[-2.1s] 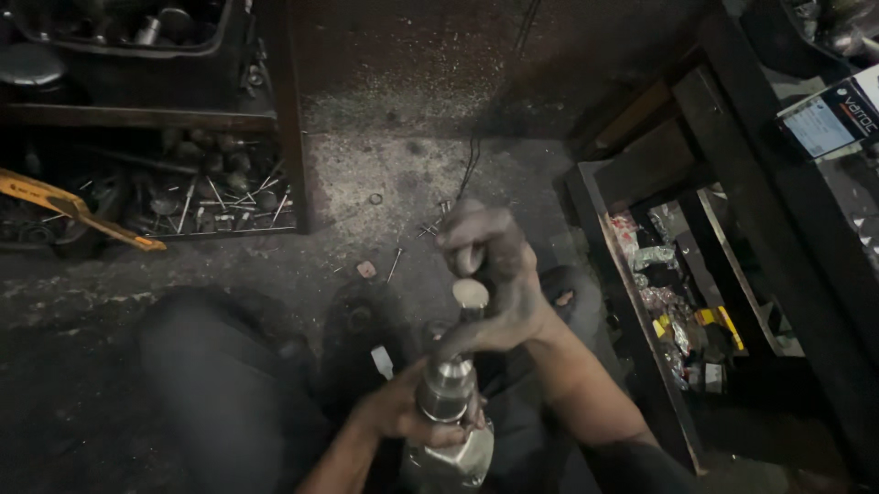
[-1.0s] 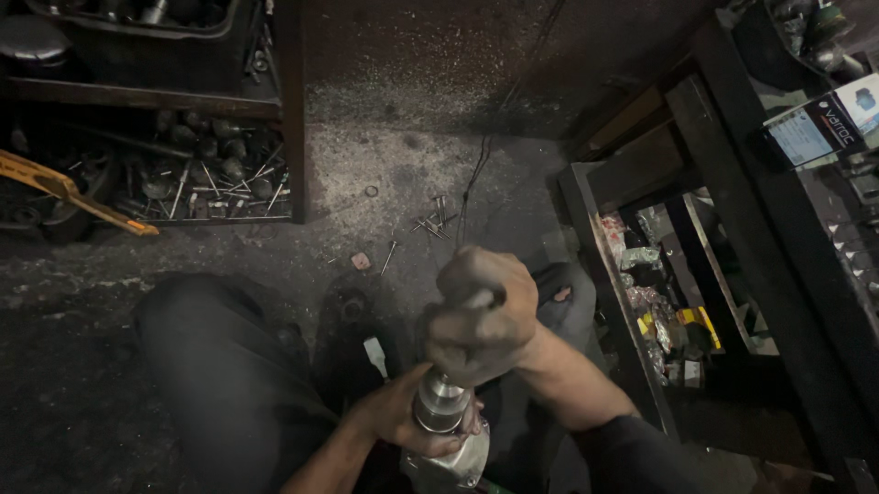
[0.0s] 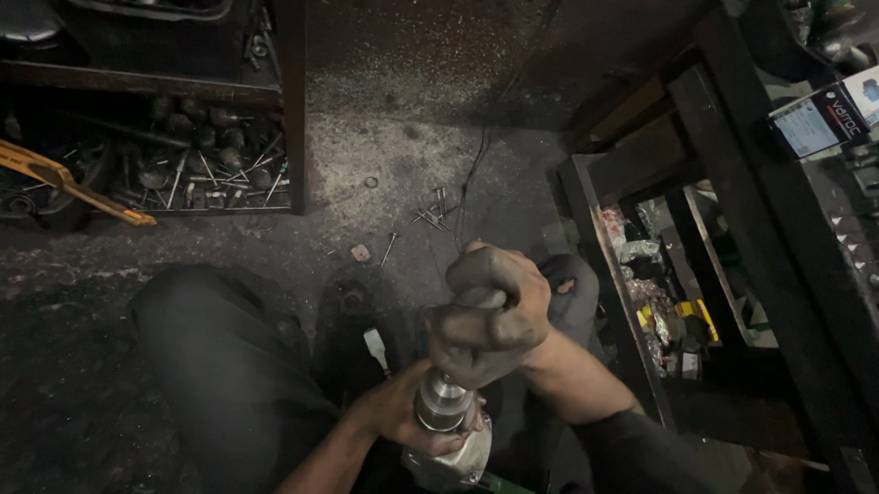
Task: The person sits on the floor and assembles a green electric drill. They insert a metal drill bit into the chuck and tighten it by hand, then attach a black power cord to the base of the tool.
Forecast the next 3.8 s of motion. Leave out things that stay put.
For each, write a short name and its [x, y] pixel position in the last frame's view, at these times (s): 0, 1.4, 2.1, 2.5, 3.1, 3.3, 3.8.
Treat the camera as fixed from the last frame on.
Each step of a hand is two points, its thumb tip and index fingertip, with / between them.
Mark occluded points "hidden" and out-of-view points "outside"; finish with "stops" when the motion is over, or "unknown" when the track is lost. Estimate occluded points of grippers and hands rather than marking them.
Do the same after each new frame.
dark grey abrasive scrap: [481, 298] hidden [476, 323] [476, 314] [471, 311] [468, 322] [455, 254]
right hand: [431, 314]/[446, 318] [406, 316]/[516, 279] [405, 328]/[524, 282] [404, 322]/[526, 280] [401, 315]/[503, 283] [411, 327]/[526, 294] [486, 238]/[457, 212]

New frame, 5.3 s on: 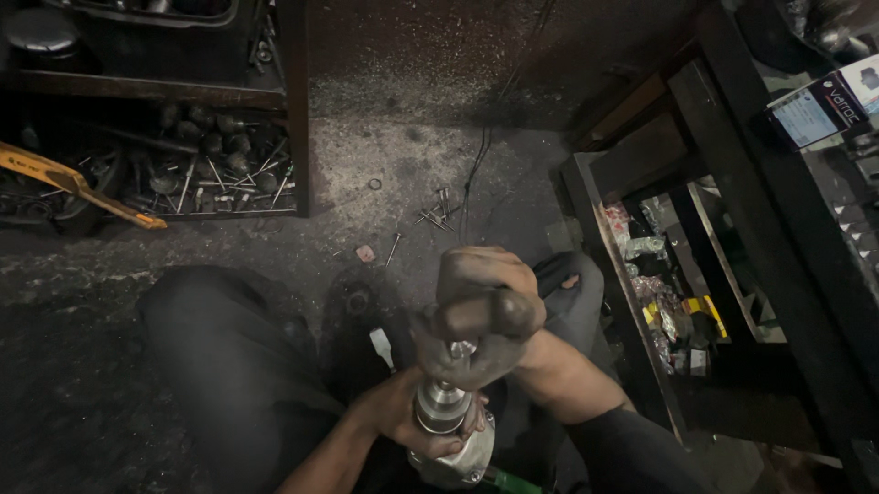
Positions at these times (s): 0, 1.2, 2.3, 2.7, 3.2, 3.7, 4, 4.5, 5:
green electric drill: [452, 451] [454, 448] [453, 445] [453, 445] [448, 439] [424, 393] [414, 381] stops
polished steel engine valve: [460, 350] [455, 325] [458, 335] [457, 335] [441, 315] [398, 227] [402, 222] [409, 224] [358, 239]
left hand: [454, 450]/[470, 418] [453, 441]/[485, 396] [454, 442]/[479, 402] [456, 443]/[469, 413] [447, 440]/[460, 406] [419, 349]/[429, 336] [405, 329]/[420, 326] [414, 324]/[429, 323] [397, 357]/[404, 342]
right hand: [419, 315]/[447, 310] [448, 337]/[489, 270] [414, 307]/[518, 281] [418, 312]/[523, 280] [526, 288]/[562, 227] [407, 200]/[385, 194] [427, 193]/[398, 195] [422, 207]/[415, 185] [408, 271]/[415, 264]

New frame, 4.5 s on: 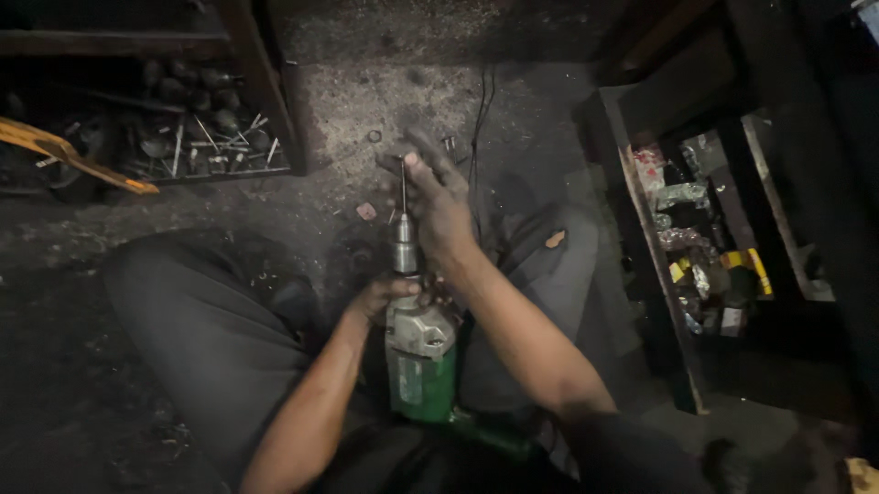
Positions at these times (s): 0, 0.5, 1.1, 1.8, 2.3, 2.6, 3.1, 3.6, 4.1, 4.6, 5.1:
green electric drill: [420, 346] [410, 354] [409, 307] [416, 330] [420, 346] stops
polished steel engine valve: [404, 184] [348, 202] [342, 197] [386, 180] [398, 184] [397, 184] [399, 185] [400, 180] [399, 175] [393, 171] [397, 184]
small pinkish sandpaper piece: [365, 211] [365, 211] [367, 181] [367, 147] [384, 176] [380, 181] [399, 175] [399, 169] [391, 182] [381, 190] [384, 185]
left hand: [415, 289]/[432, 287] [390, 325]/[401, 309] [391, 294]/[401, 285] [407, 278]/[425, 272] [414, 286]/[434, 281] stops
right hand: [413, 165]/[407, 140] [423, 230]/[430, 223] [369, 201]/[379, 202] [406, 174]/[382, 174] [438, 172]/[408, 175] [421, 175]/[398, 175] [417, 184]/[403, 179] [400, 169]/[394, 181] [396, 176]/[391, 187] [390, 184]/[385, 197] [409, 177]/[391, 178]

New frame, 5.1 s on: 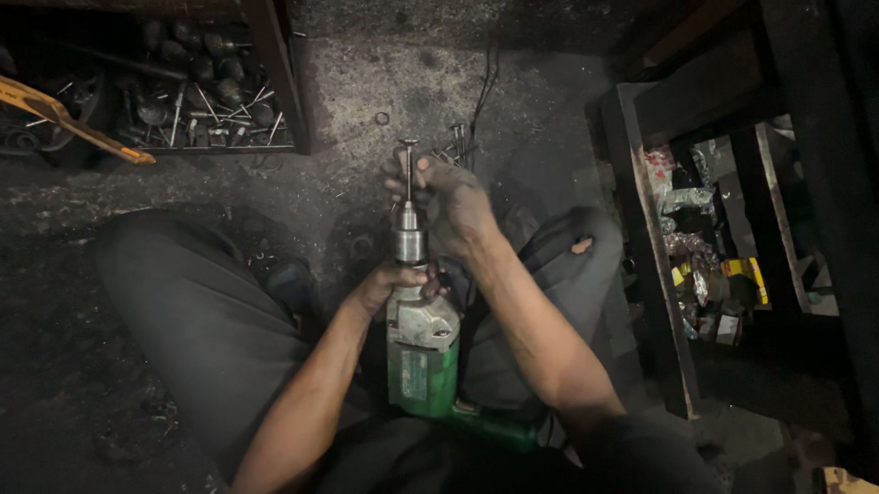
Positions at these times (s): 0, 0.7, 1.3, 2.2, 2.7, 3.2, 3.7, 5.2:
small pinkish sandpaper piece: [408, 165] [402, 165] [418, 183] [414, 152] [412, 155] hidden hidden hidden
right hand: [422, 162]/[403, 162] [409, 148]/[405, 153] [424, 164]/[418, 161] [435, 148]/[409, 142] [428, 149]/[410, 152] [420, 148]/[405, 163] [412, 148]/[403, 160] [422, 174]/[387, 188]

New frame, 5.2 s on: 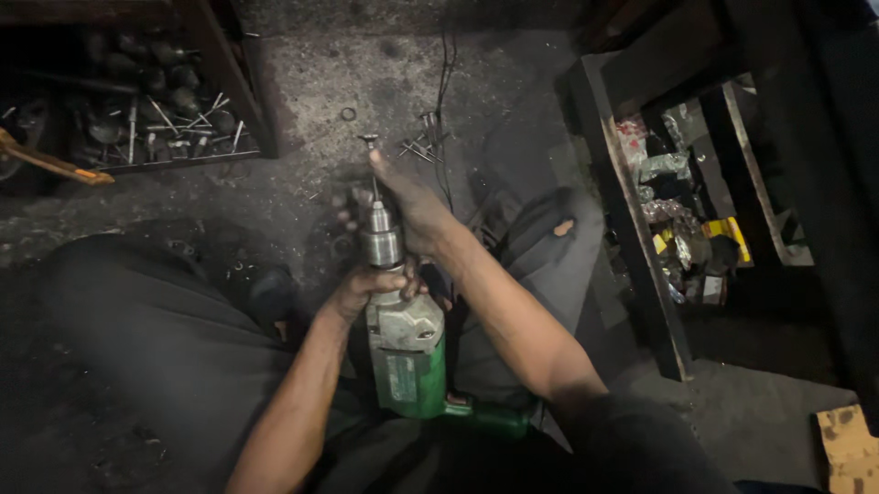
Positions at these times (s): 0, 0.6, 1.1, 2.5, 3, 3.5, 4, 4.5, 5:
green electric drill: [405, 340] [405, 340] [409, 347] [425, 392] [386, 325] [376, 325] [339, 306] [325, 323] [340, 384]
polished steel engine valve: [372, 165] [382, 163] [396, 148] [424, 249] [258, 158] [196, 199] [120, 163] [110, 168] [290, 178]
left hand: [399, 281]/[411, 273] [400, 282]/[414, 275] [407, 292]/[421, 284] [425, 382]/[444, 348] [340, 254]/[353, 253] [309, 276]/[308, 238] [248, 245]/[228, 233] [197, 250]/[199, 227] [199, 257]/[276, 243]
right hand: [377, 163]/[344, 181] [389, 124]/[383, 118] [358, 143]/[381, 135] [343, 298]/[343, 254] [486, 385]/[456, 340] [476, 328]/[444, 299] [447, 336]/[423, 298] [455, 340]/[418, 303] [348, 233]/[329, 217]

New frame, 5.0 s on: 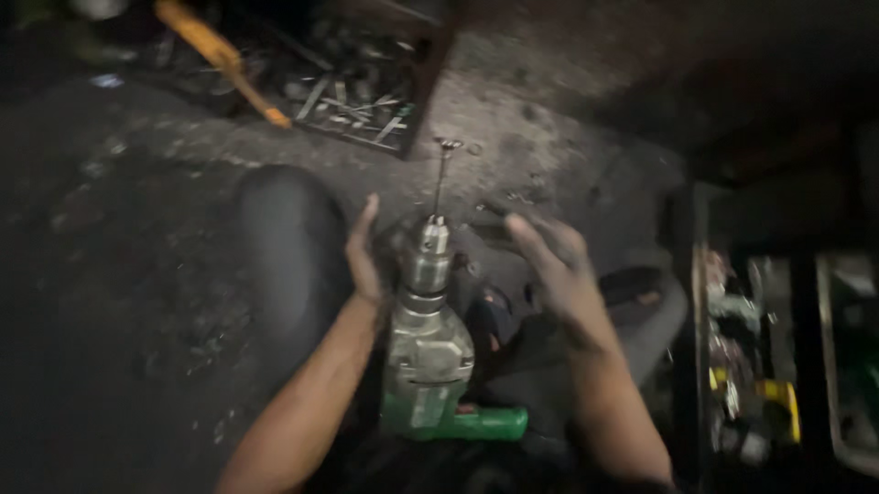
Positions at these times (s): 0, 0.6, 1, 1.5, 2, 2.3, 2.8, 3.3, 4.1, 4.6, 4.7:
green electric drill: [429, 360] [410, 343] [423, 335] [426, 335] [424, 320] [439, 299] [456, 296] [462, 299] [470, 288] stops
polished steel engine valve: [442, 174] [493, 128] [474, 256] [547, 215] [547, 215] [547, 215] [543, 226] [537, 217] stops
steel engine valve: hidden hidden hidden [516, 207] [516, 207] [516, 207] [516, 207] [516, 207] [512, 193] [482, 220] [482, 218]
left hand: [375, 202]/[433, 219] [379, 203]/[429, 243] [415, 248]/[443, 251] [412, 270]/[427, 268] [412, 255]/[423, 243] [425, 247]/[428, 236] [442, 252]/[441, 236] [444, 250]/[442, 240] [457, 243]/[454, 234] stops
right hand: [516, 236]/[495, 218] [486, 147]/[493, 133] [472, 254]/[473, 253] [436, 283]/[436, 276] [531, 225]/[535, 222] [543, 230]/[548, 226] [541, 230]/[542, 223] [536, 215]/[537, 209] [520, 187]/[506, 185] [478, 229]/[480, 235] [474, 227]/[478, 233]

